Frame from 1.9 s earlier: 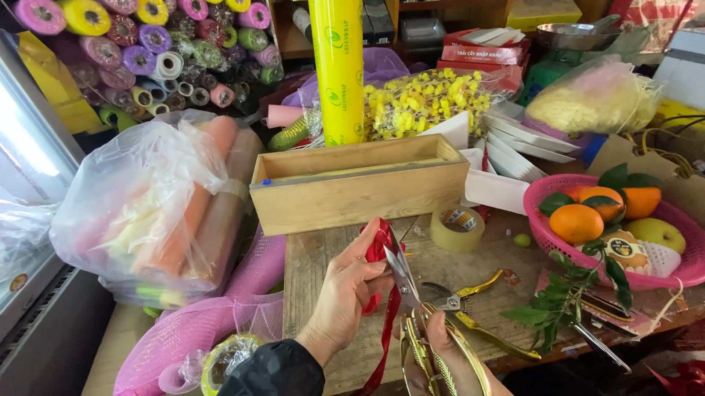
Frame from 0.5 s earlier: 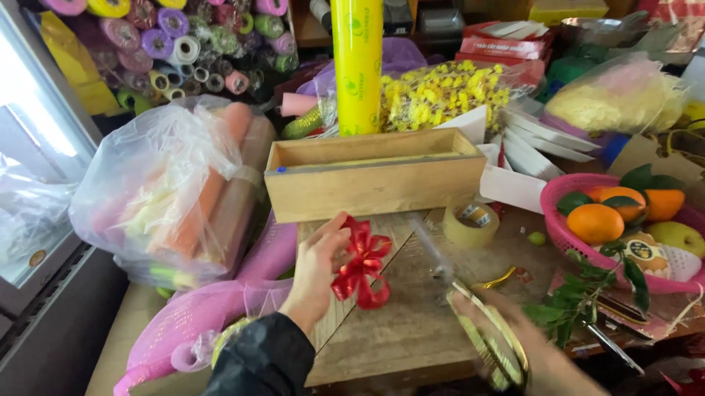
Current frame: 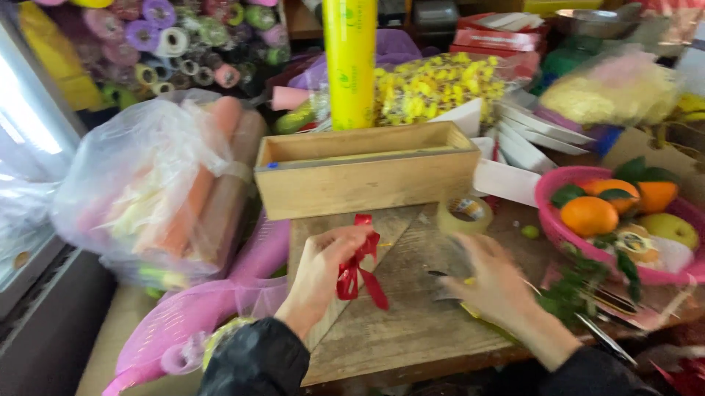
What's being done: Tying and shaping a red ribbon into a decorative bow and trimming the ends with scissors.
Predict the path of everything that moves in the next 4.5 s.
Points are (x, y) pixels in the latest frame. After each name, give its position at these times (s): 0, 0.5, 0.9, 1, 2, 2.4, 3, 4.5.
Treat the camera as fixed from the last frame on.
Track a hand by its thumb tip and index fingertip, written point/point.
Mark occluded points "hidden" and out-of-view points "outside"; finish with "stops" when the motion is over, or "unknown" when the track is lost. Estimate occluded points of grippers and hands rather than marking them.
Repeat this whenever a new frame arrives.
small finished red ribbon bow: (359, 264) (609, 352) hidden hidden hidden hidden hidden hidden
gold-handled scissors: (487, 292) (528, 289) stops
long red ribbon with gold lettering: hidden hidden hidden hidden hidden (332, 392) (342, 305) (398, 268)
left hand: (361, 239)/(375, 234) (380, 290)/(394, 263) unknown
right hand: (442, 282)/(452, 234) (645, 354)/(620, 342) outside outside outside outside (337, 188)/(333, 199) (458, 205)/(442, 238)

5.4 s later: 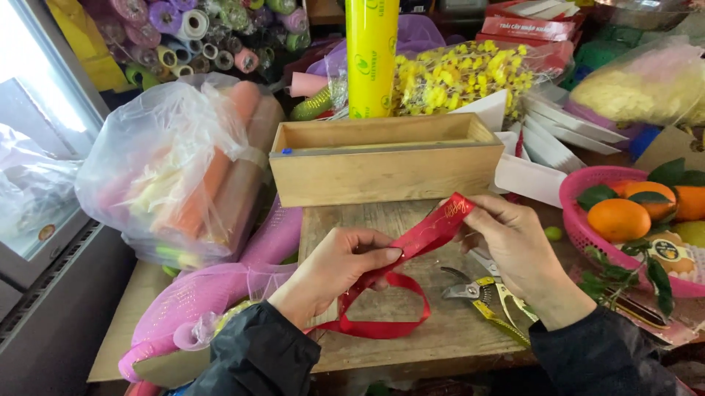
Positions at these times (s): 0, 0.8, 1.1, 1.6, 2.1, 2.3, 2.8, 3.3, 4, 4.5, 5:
long red ribbon with gold lettering: (394, 262) (387, 261) (397, 261) (397, 264) (399, 259) (394, 253) (385, 263) (378, 263) (379, 259) (399, 263) (390, 258)
thin metal wire: hidden hidden hidden hidden hidden hidden hidden (439, 260) (429, 224) (402, 240) (419, 238)
left hand: (397, 256)/(400, 253) (397, 244)/(393, 247) (407, 250)/(404, 250) (408, 250)/(402, 258) (407, 249)/(407, 247) (399, 249)/(396, 252) (388, 254)/(385, 257) (383, 255)/(380, 255) (382, 249)/(380, 252) (405, 254)/(402, 257) (389, 242)/(388, 248)
right hand: (456, 209)/(445, 207) (422, 231)/(415, 222) (417, 222)/(417, 216) (408, 248)/(399, 240) (410, 239)/(408, 241) (427, 226)/(413, 234) (438, 259)/(439, 258) (439, 263)/(438, 257) (432, 229)/(430, 230) (405, 243)/(401, 241) (429, 242)/(423, 238)

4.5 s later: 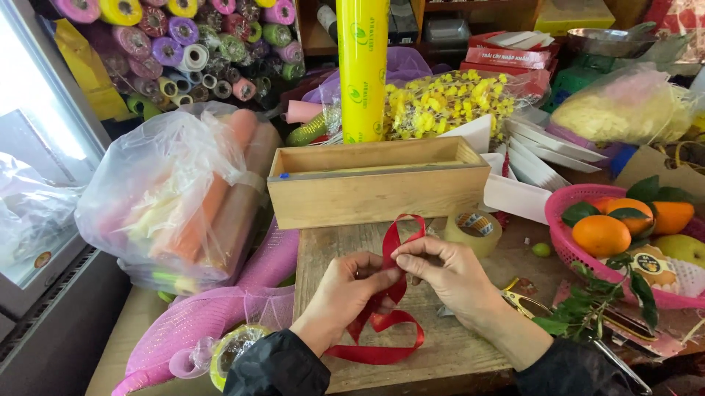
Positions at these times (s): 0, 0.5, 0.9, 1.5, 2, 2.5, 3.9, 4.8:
long red ribbon with gold lettering: (392, 280) (384, 276) (387, 274) (393, 273) (396, 275) (389, 274) (397, 265) (409, 277)
thin metal wire: (394, 259) (411, 256) (398, 262) (397, 265) (396, 265) (398, 264) (402, 254) (405, 262)
left hand: (398, 272)/(395, 275) (382, 261)/(381, 267) (385, 263)/(390, 263) (384, 269)/(397, 268) (386, 271)/(399, 269) (385, 261)/(395, 263) (389, 256)/(394, 254) (399, 263)/(381, 229)
right hand: (398, 261)/(394, 259) (420, 260)/(414, 256) (410, 271)/(404, 265) (409, 277)/(402, 270) (404, 275)/(396, 271) (408, 271)/(402, 267) (416, 259)/(404, 259) (412, 265)/(401, 258)

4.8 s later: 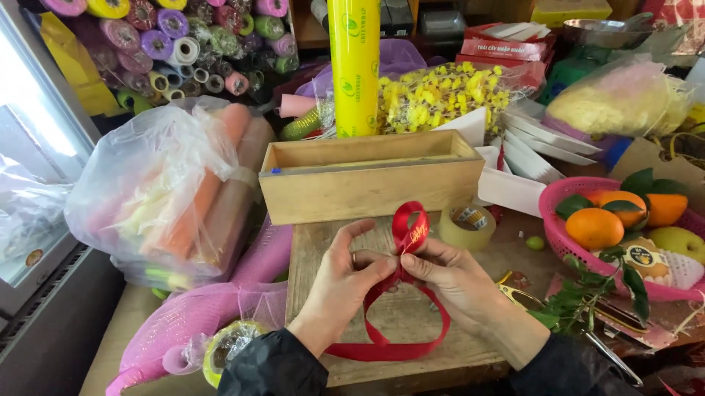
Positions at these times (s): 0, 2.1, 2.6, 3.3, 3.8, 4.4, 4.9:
long red ribbon with gold lettering: (402, 273) (470, 125) (451, 281) (403, 302) (400, 292) stops
thin metal wire: (398, 257) hidden hidden hidden (404, 280) stops
left hand: (392, 258)/(374, 224) (134, 52)/(146, 69) (390, 258)/(386, 294) (399, 260)/(404, 265) (377, 268)/(376, 263) (395, 290)/(394, 256) (391, 291)/(394, 253)
right hand: (404, 260)/(394, 253) (644, 239)/(632, 238) (444, 309)/(437, 305) (405, 351)/(384, 333) (419, 281)/(408, 272) (419, 278)/(405, 263) (413, 282)/(403, 273)

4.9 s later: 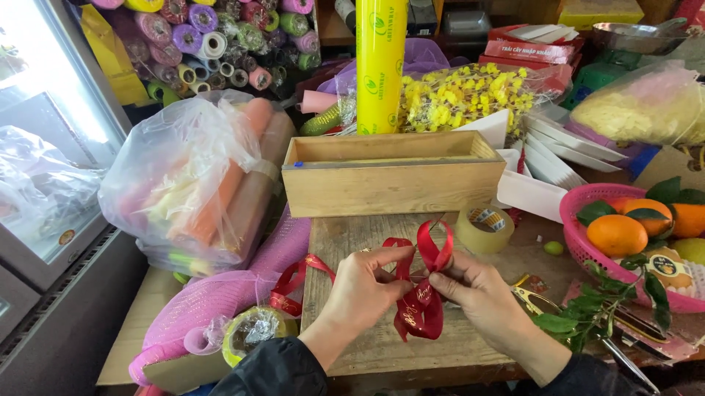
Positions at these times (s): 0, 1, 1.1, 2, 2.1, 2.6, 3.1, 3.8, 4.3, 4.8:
long red ribbon with gold lettering: (422, 286) (431, 281) (434, 283) (445, 279) (440, 278) (442, 278) (439, 279) (437, 283) (436, 284) (509, 229)
thin metal wire: (420, 276) hidden hidden (421, 291) (421, 288) (424, 273) hidden hidden hidden hidden
left hand: (409, 285)/(412, 248) (431, 290)/(430, 242) (432, 293)/(436, 244) (397, 274)/(398, 275) (398, 268)/(400, 263) (407, 277)/(405, 267) (409, 283)/(424, 262) (421, 289)/(432, 256) (422, 294)/(424, 240) (365, 308)/(380, 313)
right hand: (430, 278)/(420, 269) (438, 274)/(431, 265) (433, 278)/(423, 263) (439, 290)/(434, 291) (435, 291)/(431, 293) (440, 275)/(433, 278) (432, 278)/(426, 278) (435, 277)/(428, 272) (427, 278)/(426, 276) (518, 220)/(514, 209)

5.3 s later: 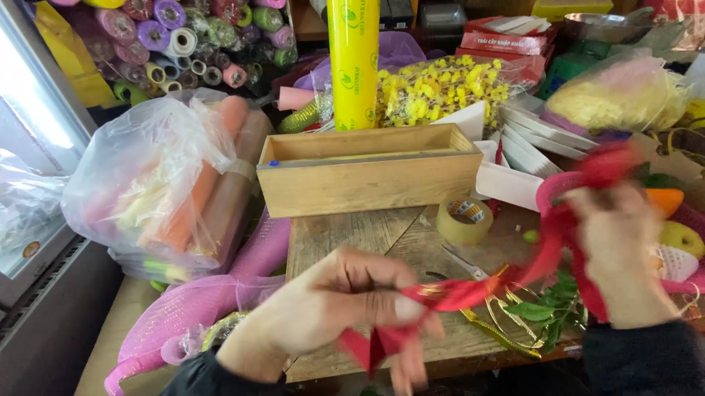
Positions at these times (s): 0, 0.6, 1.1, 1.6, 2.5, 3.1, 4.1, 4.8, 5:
long red ribbon with gold lettering: (556, 236) (413, 316) (398, 339) (395, 337) (397, 315) (403, 288) (411, 275) stops
left hand: (413, 299)/(427, 323) (374, 312)/(380, 362) (417, 292)/(416, 292) (381, 289)/(387, 274) (380, 265)/(386, 254) (376, 255)/(393, 317) (373, 267)/(373, 246) (386, 285)/(388, 258) (388, 285)/(389, 258)
right hand: (571, 196)/(569, 189) outside (374, 370)/(355, 359) (399, 332)/(391, 326) (415, 333)/(404, 332) (387, 311)/(392, 311) (414, 264)/(406, 264) (412, 268)/(403, 268) (410, 266)/(401, 271)

